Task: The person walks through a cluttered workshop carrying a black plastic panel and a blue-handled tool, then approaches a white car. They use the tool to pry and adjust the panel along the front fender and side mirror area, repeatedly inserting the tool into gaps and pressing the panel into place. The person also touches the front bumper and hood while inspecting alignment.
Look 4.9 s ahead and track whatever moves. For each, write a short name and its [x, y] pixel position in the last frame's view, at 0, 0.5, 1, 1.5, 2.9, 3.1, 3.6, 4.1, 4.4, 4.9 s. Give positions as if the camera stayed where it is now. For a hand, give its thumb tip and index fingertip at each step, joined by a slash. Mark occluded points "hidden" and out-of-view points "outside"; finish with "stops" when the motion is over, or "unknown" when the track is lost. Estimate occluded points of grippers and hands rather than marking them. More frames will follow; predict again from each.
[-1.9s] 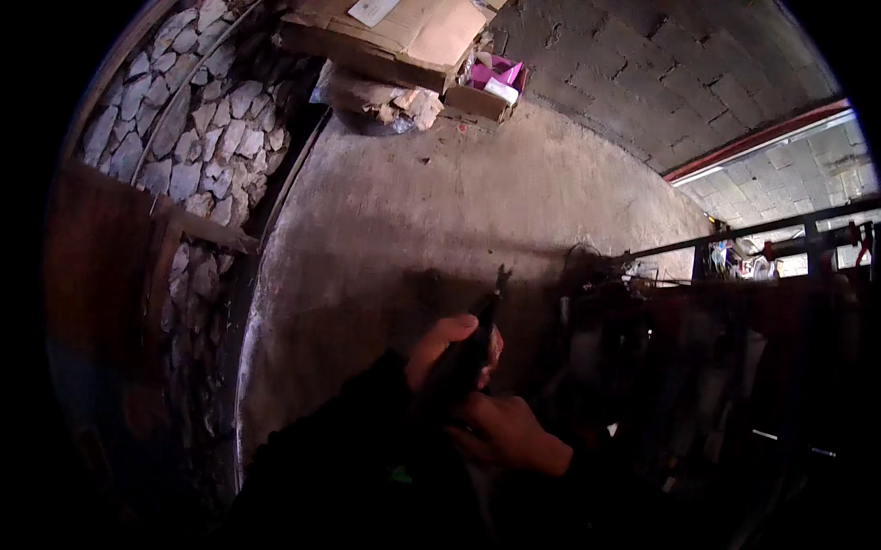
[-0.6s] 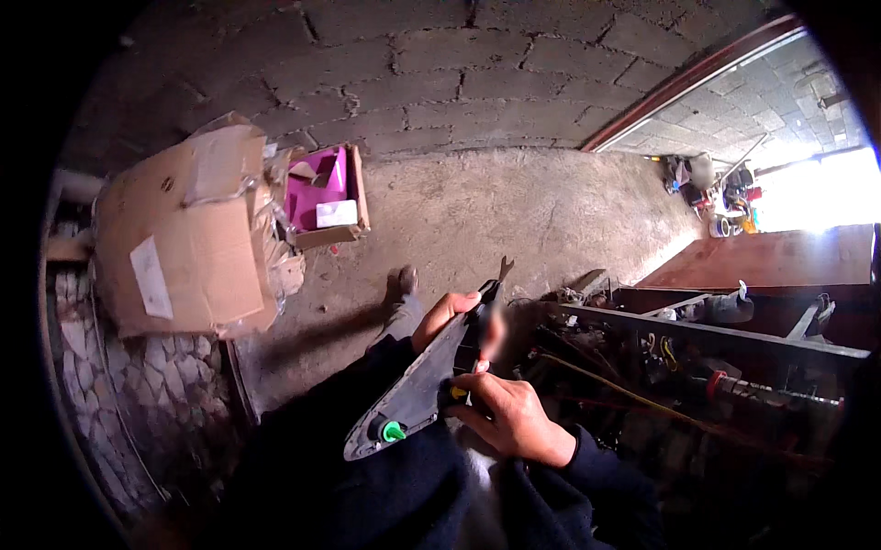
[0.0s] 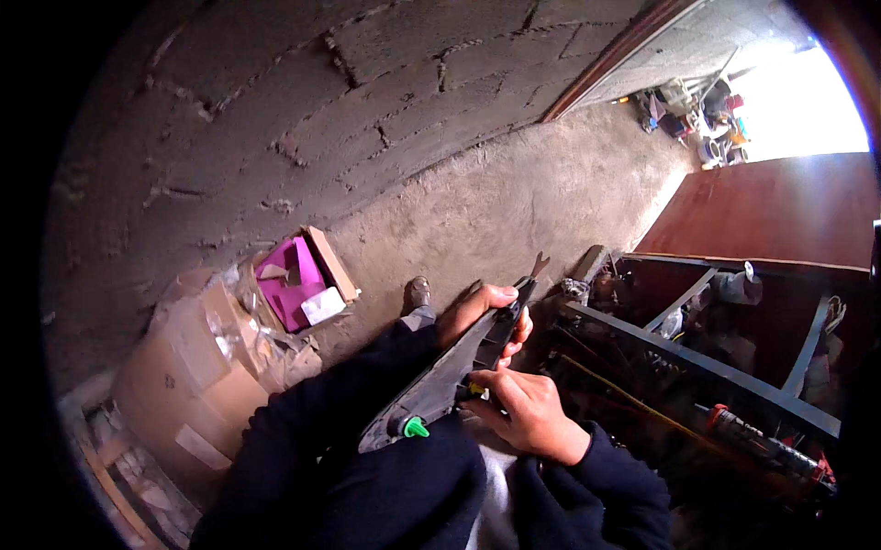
black triangular plastic panel: [435, 385] [581, 256] [665, 169] [689, 83] [757, 81] [762, 82] [781, 97] [786, 104] [791, 108] [812, 144]
forked trim removal tool: [530, 280] [647, 198] [699, 162] [714, 104] [767, 98] [772, 102] [789, 117] [794, 125] [799, 131] [819, 168]
yellow plastic clip: [475, 388] [607, 274] [677, 189] [700, 101] [761, 87] [767, 89] [784, 104] [788, 109] [793, 114] [811, 147]
left hand: [507, 292]/[521, 329] [632, 200]/[634, 237] [692, 158]/[691, 182] [700, 90]/[710, 111] [764, 92]/[767, 103] [769, 97]/[772, 105] [785, 111]/[789, 116] [790, 119]/[792, 122] [796, 127]/[797, 128] [818, 165]/[816, 161]
right hand: [469, 405]/[477, 380] [601, 290]/[606, 262] [678, 198]/[679, 185] [699, 103]/[700, 97] [761, 86]/[761, 86] [767, 88]/[766, 88] [784, 105]/[784, 104] [789, 109]/[788, 110] [793, 114]/[793, 115] [811, 148]/[812, 149]

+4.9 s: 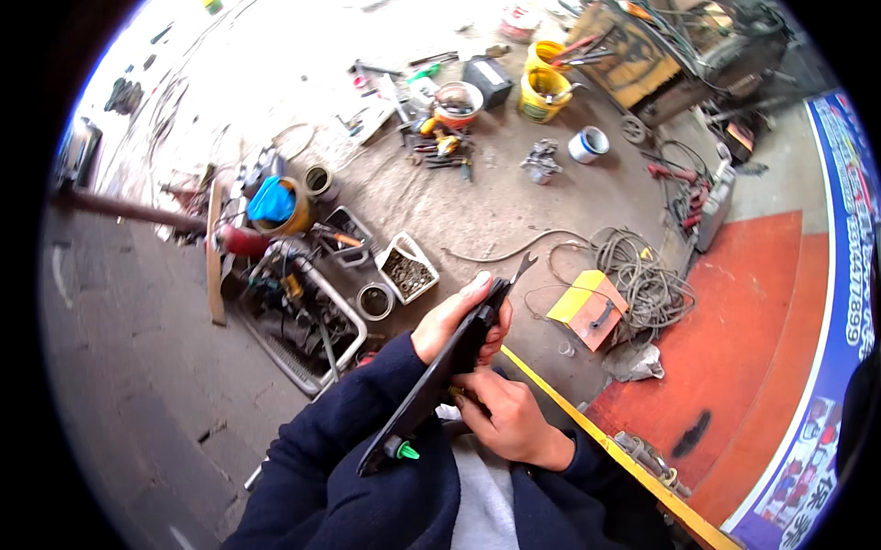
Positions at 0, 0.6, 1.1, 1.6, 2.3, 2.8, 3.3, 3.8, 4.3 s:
black triangular plastic panel: [429, 389] [458, 191] [379, 35] outside outside outside outside [324, 6] [252, 13]
forked trim removal tool: [512, 283] [543, 117] [431, 8] outside outside outside outside outside outside
yellow plastic clip: [456, 393] [486, 205] outside outside outside outside outside outside outside
left hand: [484, 269]/[498, 331] [516, 109]/[534, 152] [410, 13]/[434, 11] outside outside outside outside outside [252, 4]/outside
right hand: [461, 398]/[458, 381] [486, 217]/[489, 196] outside outside outside outside outside outside outside

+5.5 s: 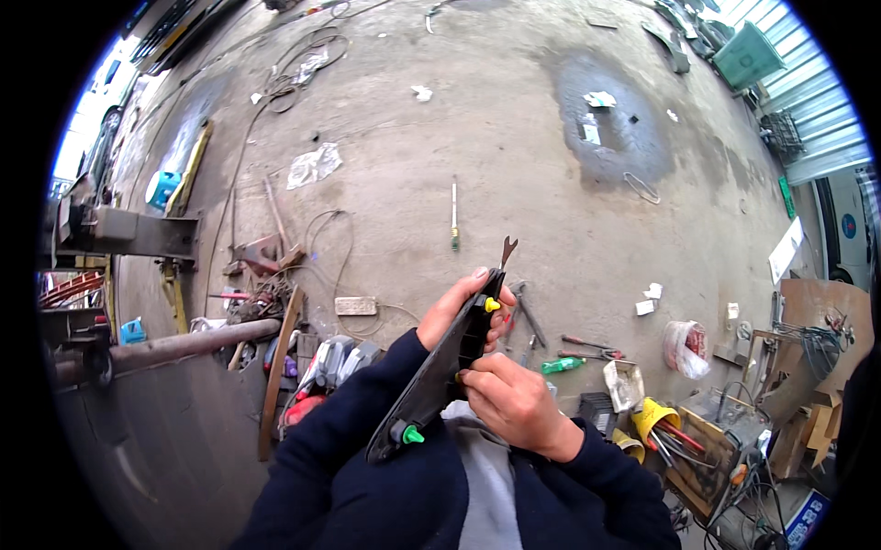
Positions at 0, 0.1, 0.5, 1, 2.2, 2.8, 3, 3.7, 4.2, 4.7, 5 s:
black triangular plastic panel: [435, 375] [468, 339] [586, 204] [657, 95] [772, 128] [798, 136] [803, 137] [823, 157] [827, 157] [832, 166] [837, 177]
forked trim removal tool: [501, 268] [533, 231] [641, 152] [697, 100] [788, 152] [810, 159] [814, 159] [830, 172] [834, 173] [839, 181] [842, 190]
yellow plastic clip: [491, 305] [524, 267] [634, 175] [692, 108] [784, 151] [807, 157] [812, 157] [829, 170] [833, 170] [838, 179] [841, 188]
yellow plastic clip: [461, 375] [494, 339] [607, 209] [667, 101] [778, 136] [801, 142] [806, 142] [820, 154] [827, 160] [833, 169] [837, 180]
left hand: [479, 270]/[507, 303] [514, 232]/[541, 266] [628, 147]/[641, 179] [690, 94]/[696, 115] [784, 145]/[786, 157] [808, 155]/[808, 161] [812, 156]/[813, 161] [830, 168]/[829, 174] [833, 169]/[833, 173] [838, 178]/[838, 182] [841, 187]/[841, 192]
right hand: [470, 390]/[468, 376] [506, 354]/[506, 338] [615, 224]/[619, 207] [673, 112]/[677, 100] [777, 141]/[781, 137] [801, 145]/[804, 143] [806, 145]/[809, 144] [822, 162]/[825, 161] [826, 162]/[829, 161] [832, 171]/[834, 170] [837, 182]/[839, 181]

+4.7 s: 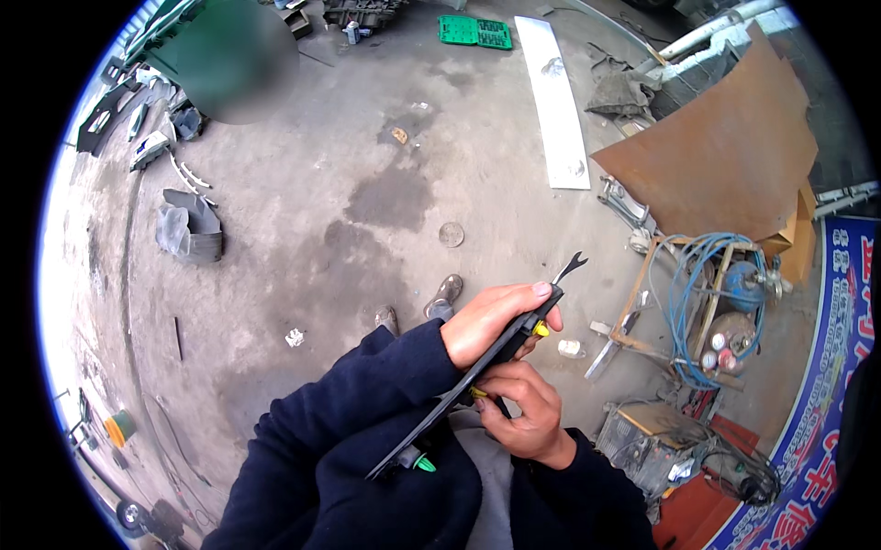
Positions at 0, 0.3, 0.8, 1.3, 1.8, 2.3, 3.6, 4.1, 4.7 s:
black triangular plastic panel: [461, 385] [534, 298] [569, 175] [540, 53] [576, 17] outside outside outside outside
forked trim removal tool: [557, 280] [603, 197] [618, 116] [589, 29] [611, 13] outside outside outside outside
yellow plastic clip: [541, 330] [594, 242] [615, 146] [586, 43] [608, 21] outside outside outside outside
yellow plastic clip: [478, 392] [546, 311] [578, 194] [548, 67] [586, 26] outside outside hidden hidden
left hand: [543, 286]/[553, 327] [591, 202]/[604, 241] [607, 114]/[621, 149] [582, 28]/[595, 48] [603, 8]/[614, 26] outside/[619, 1] outside outside outside
right hand: [481, 394]/[486, 385] [548, 316]/[556, 296] [576, 203]/[588, 180] [547, 79]/[554, 57] [588, 33]/[590, 21] [598, 3]/outside outside outside outside

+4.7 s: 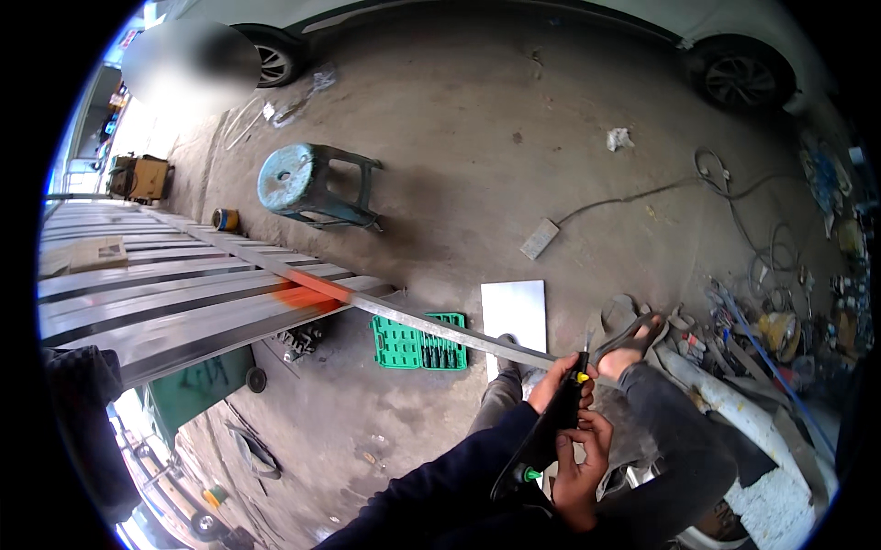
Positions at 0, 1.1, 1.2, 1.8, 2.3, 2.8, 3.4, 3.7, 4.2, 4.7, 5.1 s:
black triangular plastic panel: [544, 433] [725, 132] [747, 123] [838, 145] hidden hidden hidden hidden hidden hidden hidden
forked trim removal tool: [586, 346] [695, 104] [722, 95] [832, 134] hidden hidden hidden hidden hidden hidden hidden
yellow plastic clip: [582, 378] [703, 122] [729, 113] [834, 144] hidden hidden hidden hidden hidden hidden hidden
left hand: [574, 353]/[594, 373] [686, 102]/[707, 121] [715, 91]/[732, 114] [831, 131]/[834, 146] unknown
right hand: [561, 439]/[565, 434] [754, 146]/[754, 151] [771, 137]/[770, 142] [848, 146]/[846, 145] unknown

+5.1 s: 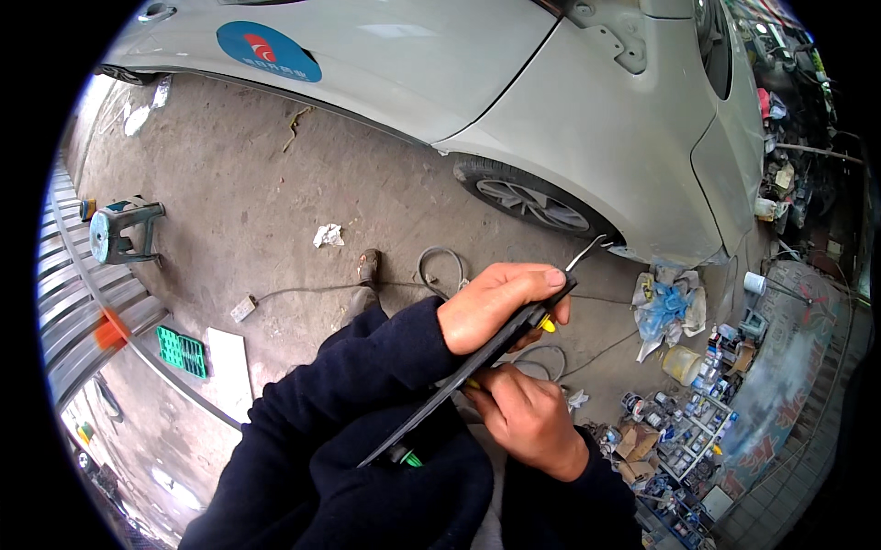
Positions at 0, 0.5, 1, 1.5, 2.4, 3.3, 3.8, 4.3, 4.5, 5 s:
black triangular plastic panel: [464, 371] [421, 326] [376, 327] [350, 361] [360, 375] [384, 383] [387, 390] [380, 393] [387, 397] [398, 402]
forked trim removal tool: [574, 261] [528, 173] [337, 143] [250, 190] [391, 278] [400, 278] [396, 289] [396, 298] [403, 299] [409, 303]
yellow plastic clip: [548, 324] [503, 254] [376, 265] [294, 374] [343, 416] [396, 418] [405, 425] [396, 426] [403, 432] [415, 435]
yellow plastic clip: [472, 384] [441, 330] [418, 327] [388, 324] [406, 344] [411, 348] [406, 358] [400, 366] [407, 372] [420, 373]
left hand: [557, 273]/[560, 320] [500, 191]/[517, 244] [245, 214]/[386, 225] [231, 259]/[304, 241] [381, 323]/[408, 299] [405, 313]/[411, 310] [404, 323]/[411, 320] [404, 330]/[409, 329] [409, 334]/[415, 332] [414, 339]/[421, 338]
right hand: [473, 391]/[482, 378] [440, 336]/[451, 324] [408, 304]/[421, 264] [387, 334]/[395, 272] [404, 352]/[421, 337] [413, 355]/[415, 337] [410, 365]/[410, 349] [405, 369]/[403, 356] [412, 378]/[411, 364] [425, 378]/[426, 368]

